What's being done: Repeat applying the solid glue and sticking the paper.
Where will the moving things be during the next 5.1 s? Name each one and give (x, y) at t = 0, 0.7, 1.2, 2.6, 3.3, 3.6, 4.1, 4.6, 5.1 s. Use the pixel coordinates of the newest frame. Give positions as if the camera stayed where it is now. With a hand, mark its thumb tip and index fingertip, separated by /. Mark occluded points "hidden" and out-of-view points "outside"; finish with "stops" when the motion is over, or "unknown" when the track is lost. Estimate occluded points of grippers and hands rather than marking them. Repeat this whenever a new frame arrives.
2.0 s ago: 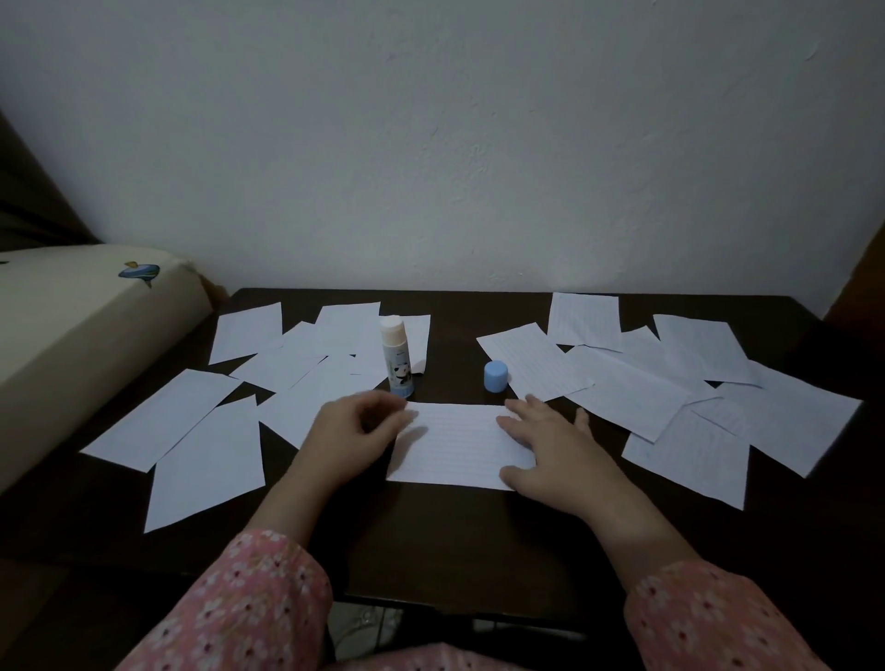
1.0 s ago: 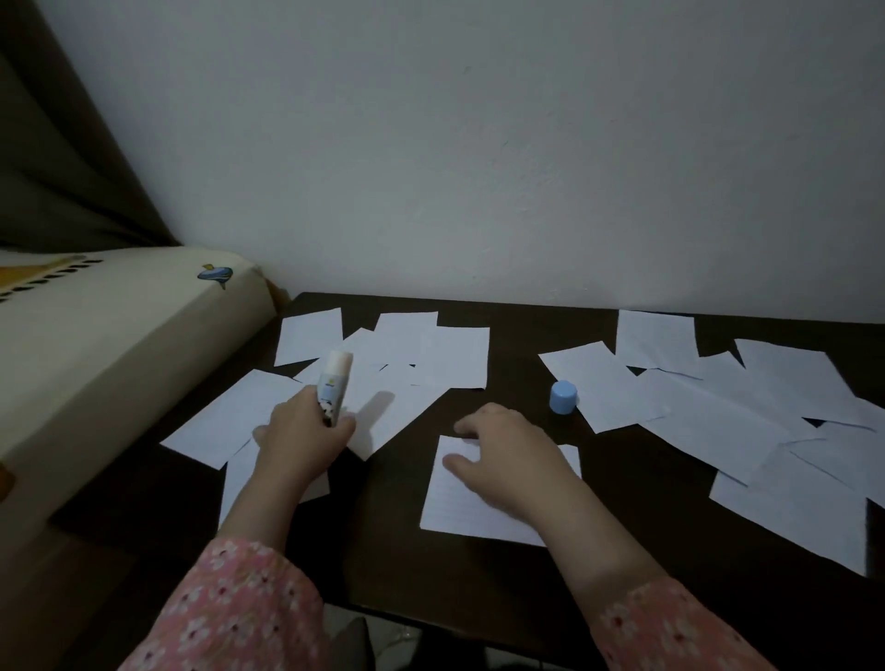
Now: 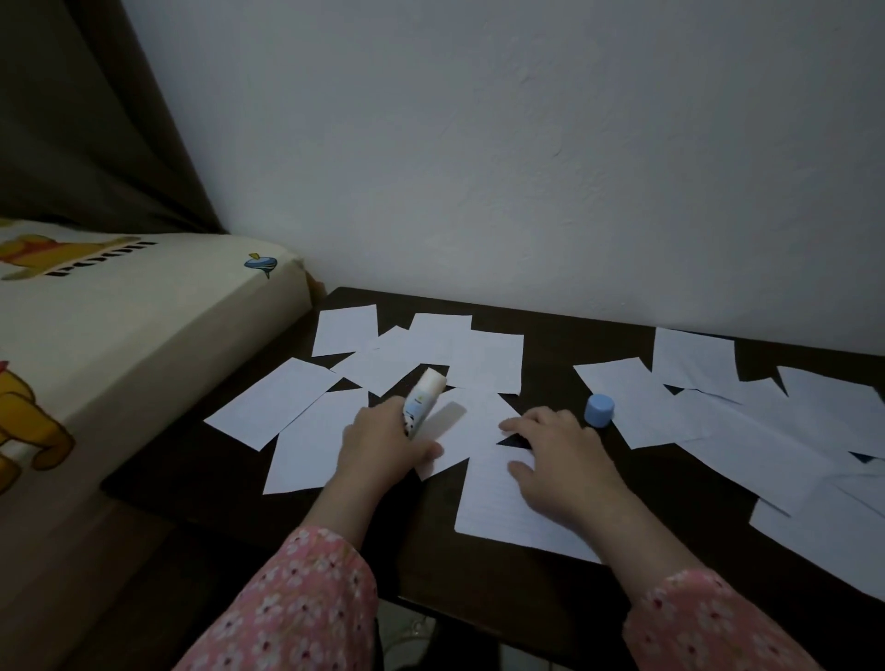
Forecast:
glue stick: (422, 403) (464, 411) (482, 398) (565, 417) (529, 402) (513, 390) (542, 411) (541, 406) (481, 396)
lined paper sheet: (530, 504) (564, 539) (576, 531) stops
white paper piece: (465, 425) (507, 440) (535, 425) (555, 415) stops
left hand: (443, 442)/(409, 409) (465, 451)/(463, 418) (485, 435)/(473, 402) (578, 411)/(575, 396) (536, 382)/(532, 385) (533, 409)/(517, 367) (555, 425)/(548, 386) (550, 427)/(549, 387) (492, 413)/(486, 371)
right hand: (505, 455)/(495, 411) (521, 485)/(523, 418) (566, 445)/(553, 426) (574, 447)/(561, 436) (560, 447)/(561, 434) stops

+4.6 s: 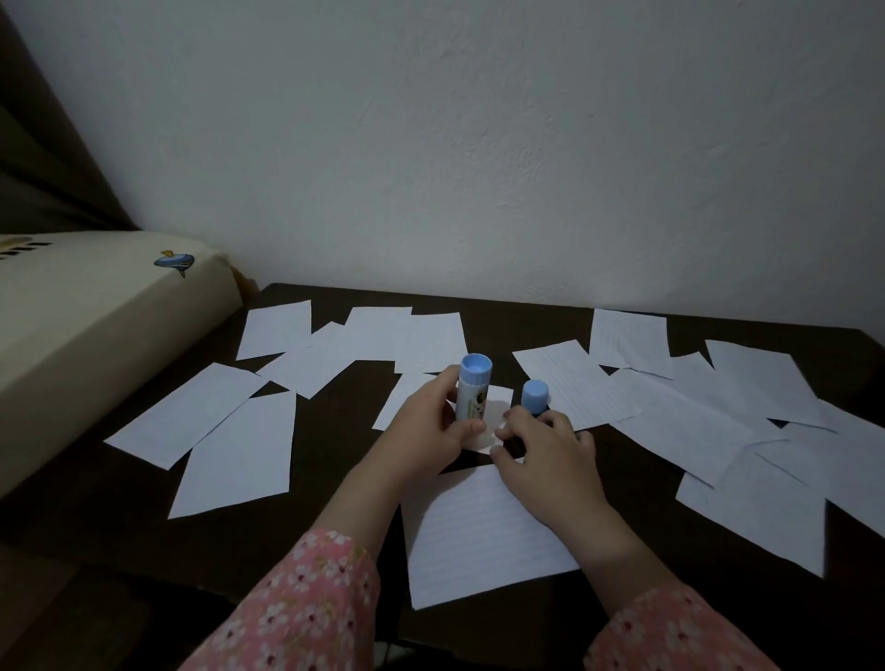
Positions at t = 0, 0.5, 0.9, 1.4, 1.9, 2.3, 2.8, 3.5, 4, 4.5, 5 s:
glue stick: (472, 397) (410, 391) (389, 383) (375, 357) (463, 356) (480, 362) (464, 363) (421, 364) (373, 370) (320, 345) (378, 359)
white paper piece: (436, 412) (436, 412) (436, 412) (436, 412) (439, 423) (431, 427) (428, 437) (424, 437) (424, 437) (419, 432) (425, 423)
left hand: (481, 418)/(479, 377) (422, 408)/(416, 364) (399, 397)/(386, 351) (399, 360)/(373, 342) (475, 370)/(462, 338) (489, 375)/(479, 343) (472, 382)/(466, 347) (430, 381)/(424, 340) (380, 384)/(373, 344) (339, 343)/(304, 324) (399, 362)/(377, 335)
right hand: (494, 437)/(497, 426) (495, 437)/(499, 420) (493, 437)/(497, 421) (480, 436)/(485, 431) (473, 439)/(475, 408) (473, 438)/(477, 417) (473, 442)/(472, 415) (474, 441)/(474, 412) (474, 442)/(473, 412) (460, 446)/(469, 414) (472, 430)/(468, 406)

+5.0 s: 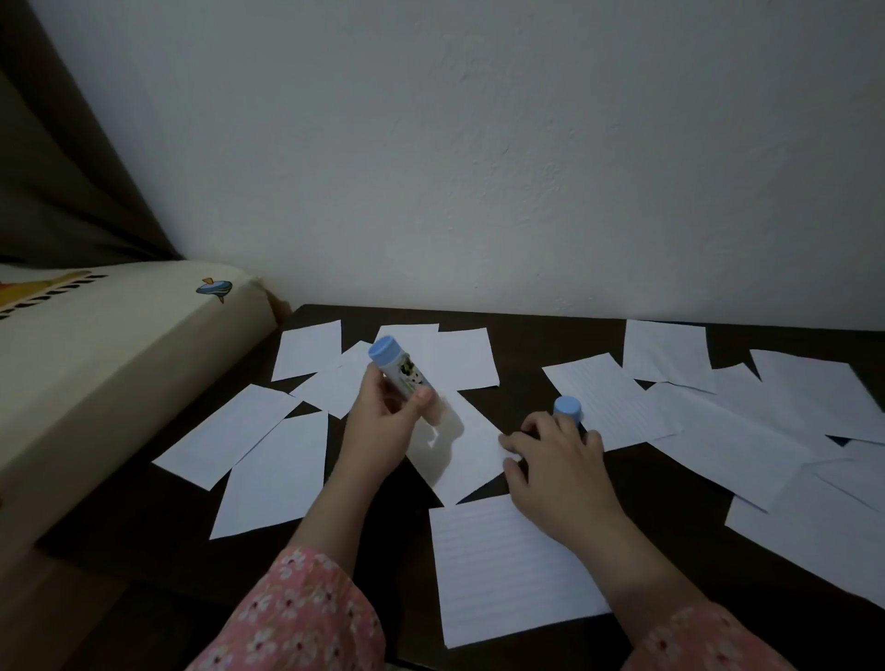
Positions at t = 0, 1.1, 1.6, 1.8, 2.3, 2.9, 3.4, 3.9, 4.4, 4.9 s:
glue stick: (407, 379) (495, 428) (448, 416) (437, 412) (383, 368) (495, 369) (483, 366) (447, 361) (394, 358) (411, 376)
white paper piece: (455, 443) (489, 423) (484, 427) (484, 427) (470, 435) (477, 459) (465, 450) (465, 450) (465, 450) (467, 443)
left hand: (427, 383)/(405, 355) (501, 445)/(504, 400) (453, 435)/(455, 389) (443, 429)/(442, 385) (400, 363)/(374, 350) (508, 383)/(496, 356) (493, 385)/(482, 357) (459, 381)/(446, 350) (397, 349)/(386, 329) (423, 372)/(405, 364)
right hand: (502, 450)/(498, 424) (500, 462)/(508, 446) (507, 465)/(511, 443) (505, 464)/(511, 441) (491, 463)/(492, 438) (486, 458)/(495, 426) (486, 459)/(499, 424) (488, 459)/(497, 422) (486, 459)/(497, 420) (488, 455)/(510, 428)

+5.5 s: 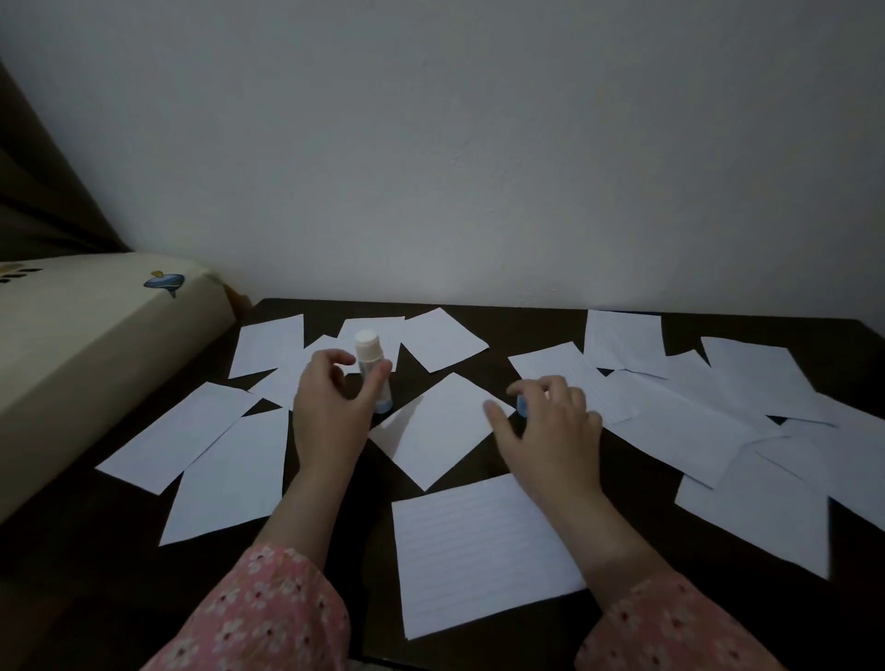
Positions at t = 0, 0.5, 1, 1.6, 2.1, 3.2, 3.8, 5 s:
white paper piece: (440, 429) (465, 420) (482, 425) (483, 439) (483, 439) (483, 439) hidden hidden
lined paper piece: (568, 379) (582, 390) (581, 391) (539, 319) (486, 388) (469, 422) stops
left hand: (386, 363)/(354, 361) (467, 438)/(451, 405) (465, 447)/(465, 410) (464, 419)/(456, 380) (413, 397)/(414, 380) (410, 430)/(421, 413) (462, 408)/(462, 378) (477, 437)/(474, 399)
right hand: (489, 399)/(510, 385) (587, 412)/(629, 394) (598, 406)/(639, 406) (570, 358)/(577, 349) (514, 392)/(547, 344) (531, 408)/(535, 378) (472, 415)/(460, 386) (483, 441)/(474, 404)

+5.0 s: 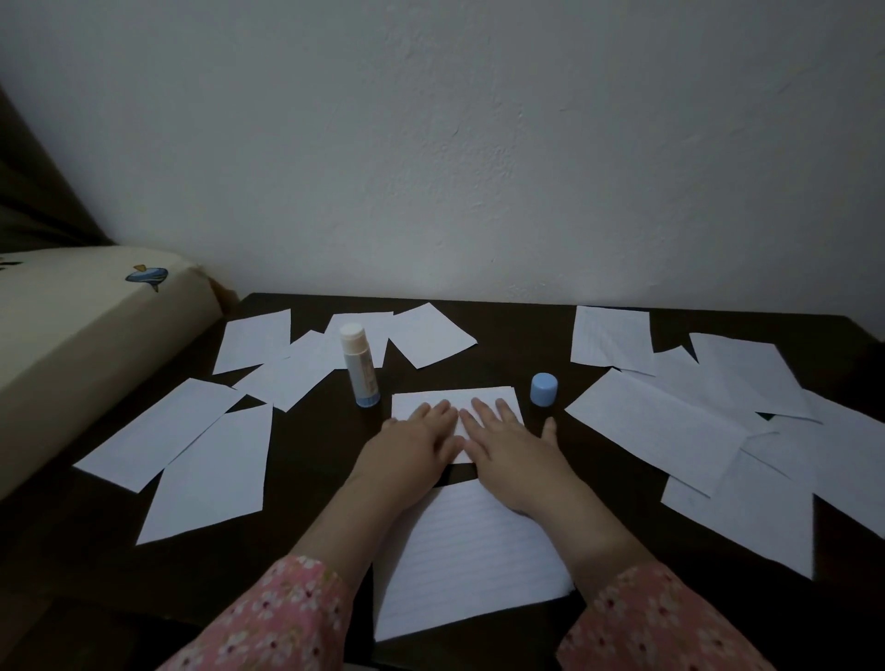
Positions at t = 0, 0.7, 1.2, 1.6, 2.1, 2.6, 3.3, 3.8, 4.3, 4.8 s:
glue stick: (359, 365) (359, 365) (359, 365) (359, 365) (359, 365) (359, 365) (359, 365) (359, 365) (349, 341) (355, 347)
lined paper sheet: (470, 555) (470, 555) (471, 529) (503, 520) (517, 511) (502, 493) (501, 500) (485, 510) stops
lined paper piece: (456, 422) (465, 422) (469, 418) (465, 423) (453, 424) (461, 386) (474, 483) (467, 490) stops
white paper piece: (429, 335) (429, 335) (429, 335) (429, 335) (429, 335) (429, 335) (429, 335) (429, 335) (416, 328) (438, 351)
left hand: (462, 434)/(460, 396) (427, 411)/(427, 375) (442, 416)/(431, 372) (438, 420)/(418, 395) (432, 427)/(402, 412) (441, 392)/(433, 383) (452, 441)/(443, 438) (376, 396)/(335, 399) (364, 361)/(342, 362) (372, 369)/(340, 365)
right hand: (468, 438)/(460, 400) (488, 412)/(500, 391) (484, 450)/(495, 402) (503, 468)/(510, 440) (522, 451)/(537, 429) (518, 444)/(532, 425) (515, 442)/(537, 410) (507, 414)/(523, 390) (416, 379)/(422, 348) (422, 437)/(439, 382)

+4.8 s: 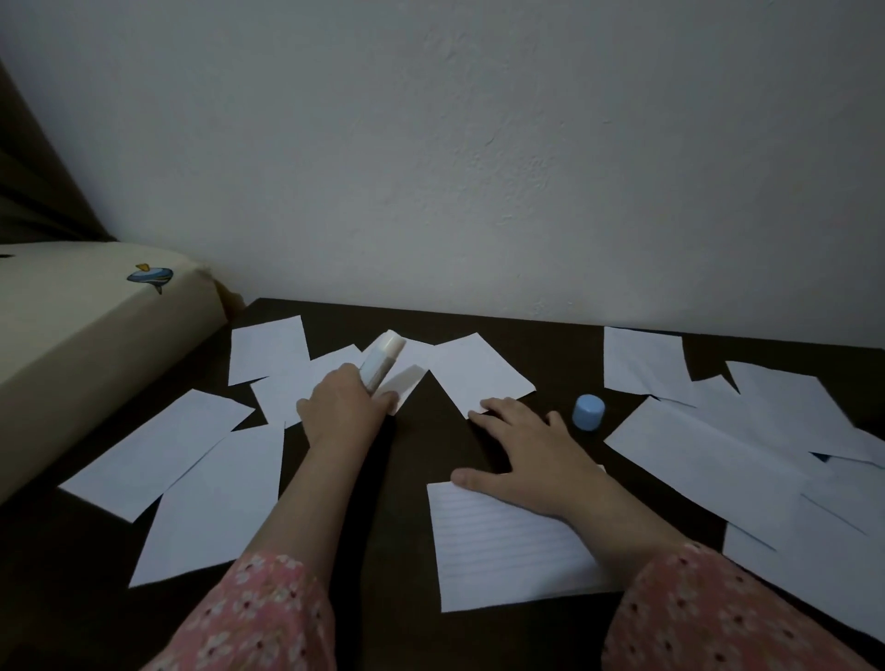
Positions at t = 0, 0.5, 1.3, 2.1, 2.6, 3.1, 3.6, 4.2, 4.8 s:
glue stick: (379, 364) (427, 389) (457, 412) (529, 434) (538, 437) (488, 413) (440, 396) (375, 368) (504, 396)
lined paper piece: (514, 541) (516, 600) (534, 621) stops
white paper piece: (478, 375) (501, 418) (510, 437) (497, 433) (497, 433) (497, 433) (497, 433) (497, 433) (467, 461)
left hand: (393, 387)/(358, 381) (446, 411)/(416, 407) (449, 387)/(447, 378) (532, 444)/(528, 394) (536, 449)/(544, 399) (488, 427)/(487, 371) (446, 404)/(431, 352) (386, 362)/(347, 345) (513, 404)/(501, 371)
right hand: (453, 468)/(466, 405) (473, 481)/(488, 446) (536, 477)/(531, 468) (544, 470)/(534, 432) (527, 472)/(533, 442) (533, 474)/(535, 442) (530, 473)/(535, 442) (523, 466)/(535, 442) (524, 468)/(517, 431)

